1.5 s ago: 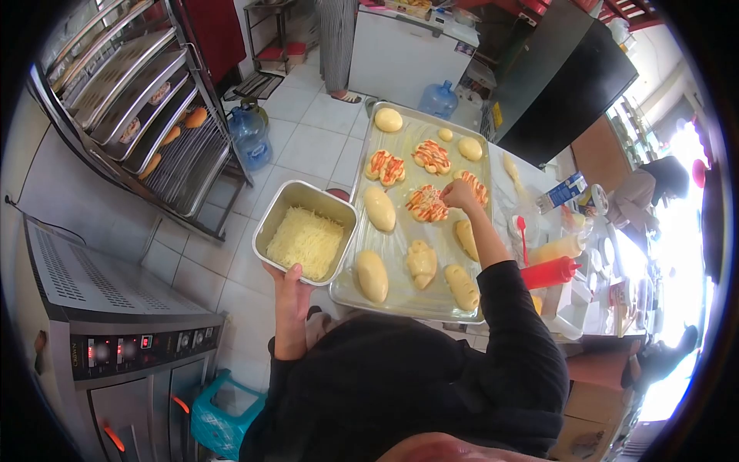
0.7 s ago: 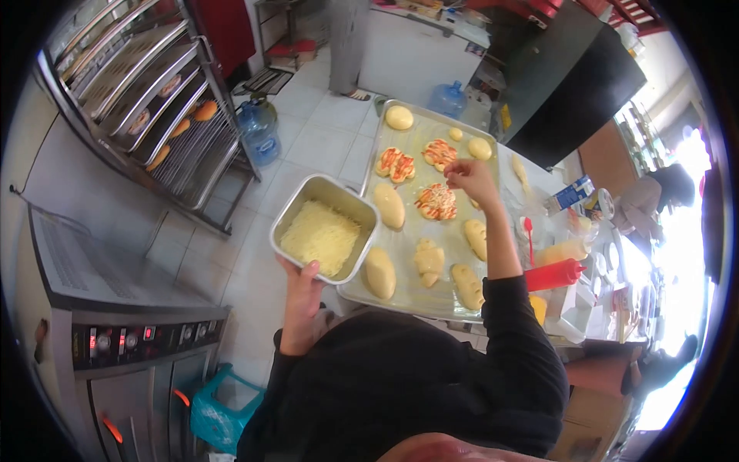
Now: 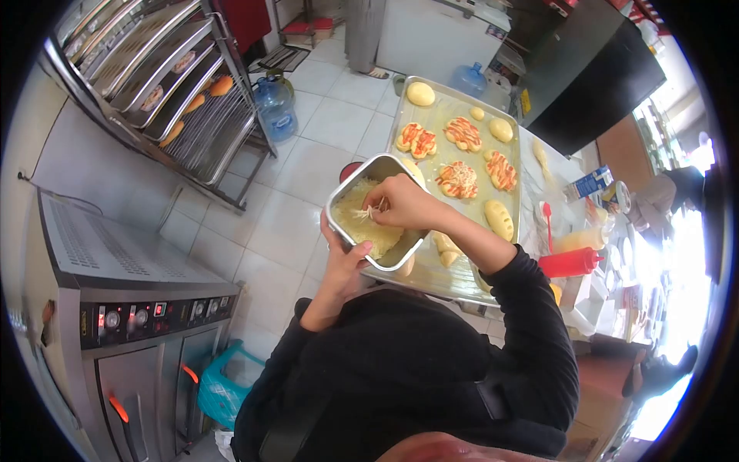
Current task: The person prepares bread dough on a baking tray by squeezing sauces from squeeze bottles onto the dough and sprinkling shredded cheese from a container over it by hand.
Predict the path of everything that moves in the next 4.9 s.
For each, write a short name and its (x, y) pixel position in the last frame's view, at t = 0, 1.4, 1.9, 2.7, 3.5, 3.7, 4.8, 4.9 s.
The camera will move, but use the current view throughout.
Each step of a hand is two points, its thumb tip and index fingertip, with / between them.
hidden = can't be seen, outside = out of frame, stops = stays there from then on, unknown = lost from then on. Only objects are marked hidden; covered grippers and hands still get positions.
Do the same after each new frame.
square metal container of shredded cheese: (376, 213) (365, 208) (362, 204) (364, 201) (397, 217) (402, 216) (422, 200) (422, 199)
left hand: (368, 243)/(332, 210) (352, 237)/(324, 210) (350, 233)/(321, 208) (349, 231)/(325, 203) (385, 247)/(353, 210) (388, 244)/(362, 209) (410, 220)/(394, 200) (410, 219)/(394, 199)
right hand: (375, 215)/(367, 205) (466, 165)/(465, 160) (474, 161)/(470, 157) (477, 175)/(473, 170) (390, 237)/(386, 230) (402, 230)/(394, 224) (479, 170)/(476, 163) (478, 168)/(474, 163)

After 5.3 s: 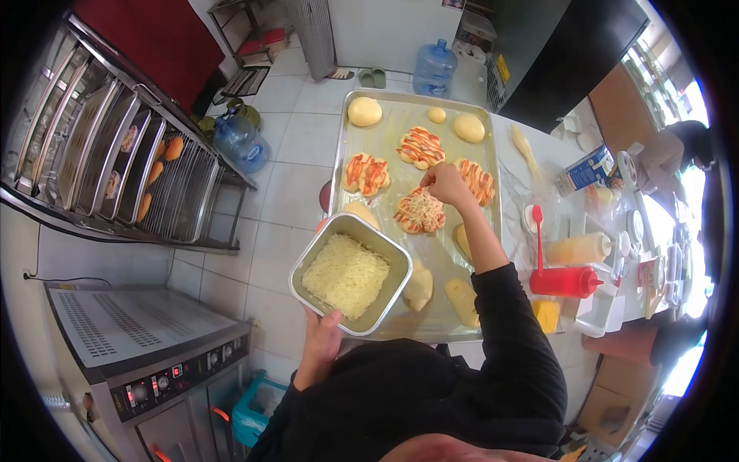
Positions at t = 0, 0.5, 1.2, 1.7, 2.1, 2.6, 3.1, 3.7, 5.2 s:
square metal container of shredded cheese: (351, 274) (342, 275) (356, 293) (346, 303) (322, 298) (301, 294) (238, 295) (202, 297) (355, 42)
left hand: (337, 313)/(319, 277) (330, 316)/(308, 278) (345, 330)/(313, 287) (332, 336)/(307, 296) (309, 336)/(281, 298) (293, 334)/(269, 301) (226, 329)/(215, 304) (189, 317)/(185, 287) (330, 34)/(357, 36)
right hand: (431, 188)/(425, 184) (422, 206)/(417, 202) (348, 309)/(341, 298) (370, 301)/(364, 290) (424, 212)/(421, 202) (432, 207)/(425, 201) (343, 245)/(339, 233) (206, 313)/(205, 301) (351, 72)/(361, 80)

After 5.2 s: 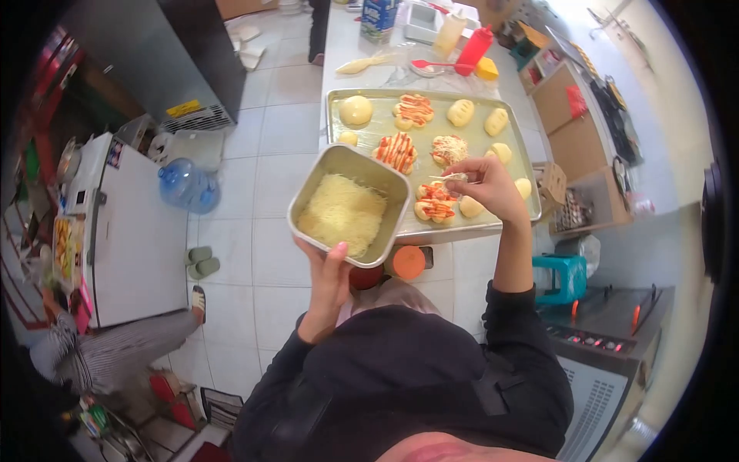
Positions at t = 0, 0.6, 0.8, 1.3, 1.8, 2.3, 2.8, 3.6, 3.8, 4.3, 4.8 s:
square metal container of shredded cheese: (349, 206) (302, 222) (307, 227) (281, 157) (278, 130) (299, 141) (333, 154) (405, 188) (396, 182) (347, 152) (340, 152)
left hand: (343, 244)/(307, 215) (307, 260)/(279, 239) (314, 264)/(288, 245) (271, 188)/(262, 174) (262, 153)/(258, 140) (288, 174)/(274, 151) (319, 187)/(299, 158) (395, 217)/(358, 169) (383, 209)/(349, 172) (337, 180)/(306, 155) (331, 180)/(300, 158)
right hand: (450, 185)/(448, 177) (454, 192)/(447, 186) (453, 189)/(446, 186) (443, 187)/(438, 184) (436, 198)/(436, 195) (452, 201)/(450, 197) (458, 189)/(457, 183) (412, 190)/(403, 182) (446, 178)/(437, 174) (452, 199)/(450, 193) (440, 189)/(436, 185)

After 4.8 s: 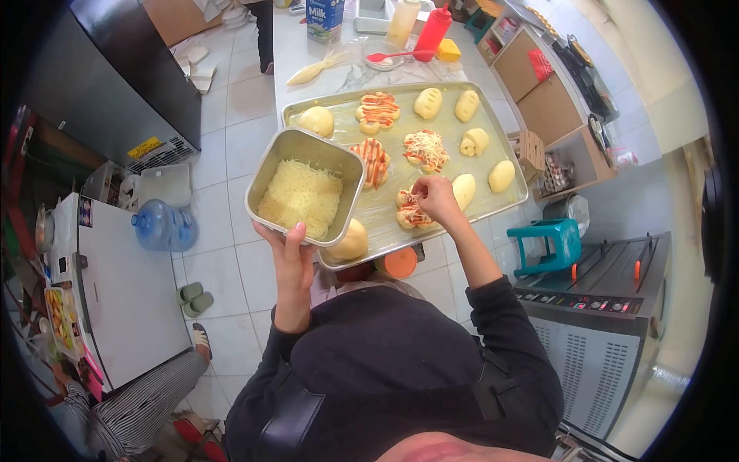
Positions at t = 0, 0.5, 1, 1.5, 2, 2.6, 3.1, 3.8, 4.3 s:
square metal container of shredded cheese: (305, 187) (305, 188) (323, 188) (381, 206) (379, 205) (342, 195) (327, 187) stops
left hand: (302, 224)/(262, 200) (302, 224)/(262, 200) (317, 227)/(273, 196) (380, 247)/(319, 197) (371, 242)/(324, 200) (335, 235)/(295, 201) (321, 226)/(280, 196) stops
right hand: (420, 196)/(416, 191) (417, 209)/(414, 203) (442, 184)/(438, 179) (377, 229)/(373, 214) (387, 208)/(383, 193) (446, 189)/(444, 185) (436, 192)/(433, 186) (433, 210)/(429, 204) (441, 207)/(436, 200)

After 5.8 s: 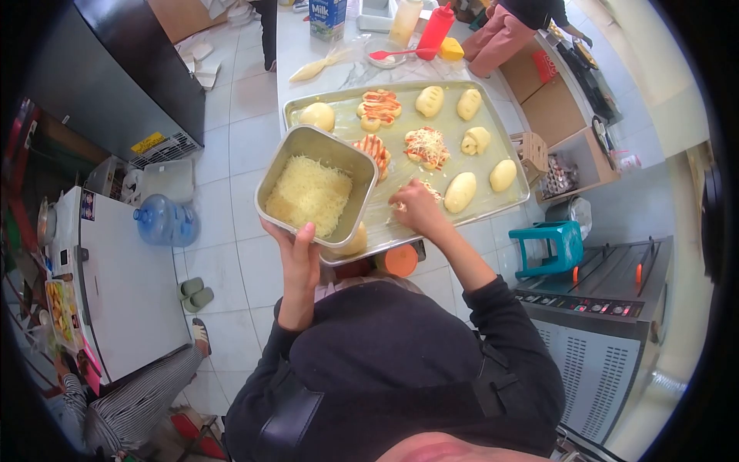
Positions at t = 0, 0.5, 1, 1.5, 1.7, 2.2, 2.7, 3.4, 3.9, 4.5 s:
square metal container of shredded cheese: (316, 186) (311, 184) (318, 187) (352, 198) (343, 197) (328, 196) (318, 190) (244, 202) (239, 206) (232, 212)
left hand: (311, 225)/(269, 198) (306, 222)/(268, 195) (314, 227)/(270, 200) (349, 238)/(293, 202) (337, 237)/(290, 204) (321, 231)/(279, 204) (313, 228)/(273, 201) (247, 239)/(217, 227) (239, 241)/(213, 229) (235, 248)/(208, 239)
right hand: (399, 209)/(394, 206) (408, 204)/(406, 206) (436, 187)/(434, 184) (335, 222)/(325, 201) (341, 218)/(329, 200) (327, 198)/(318, 176) (329, 181)/(314, 168) (362, 149)/(364, 141) (363, 152)/(364, 145) (377, 144)/(378, 134)

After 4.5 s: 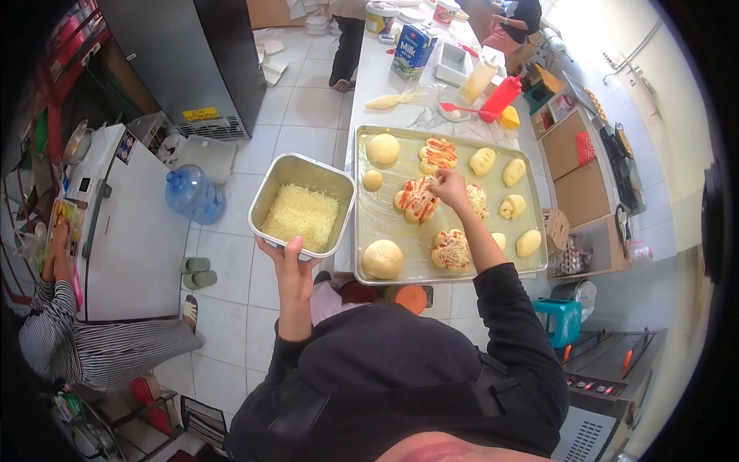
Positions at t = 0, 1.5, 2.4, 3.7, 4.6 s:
square metal container of shredded cheese: (301, 206) (309, 209) (311, 212) (339, 228) (289, 144)
left hand: (298, 239)/(264, 223) (307, 245)/(268, 224) (309, 248)/(270, 228) (339, 263)/(295, 242) (280, 162)/(260, 152)
right hand: (433, 187)/(436, 179) (413, 189)/(413, 185) (424, 192)/(418, 188) (435, 189)/(434, 185) (431, 182)/(426, 178)

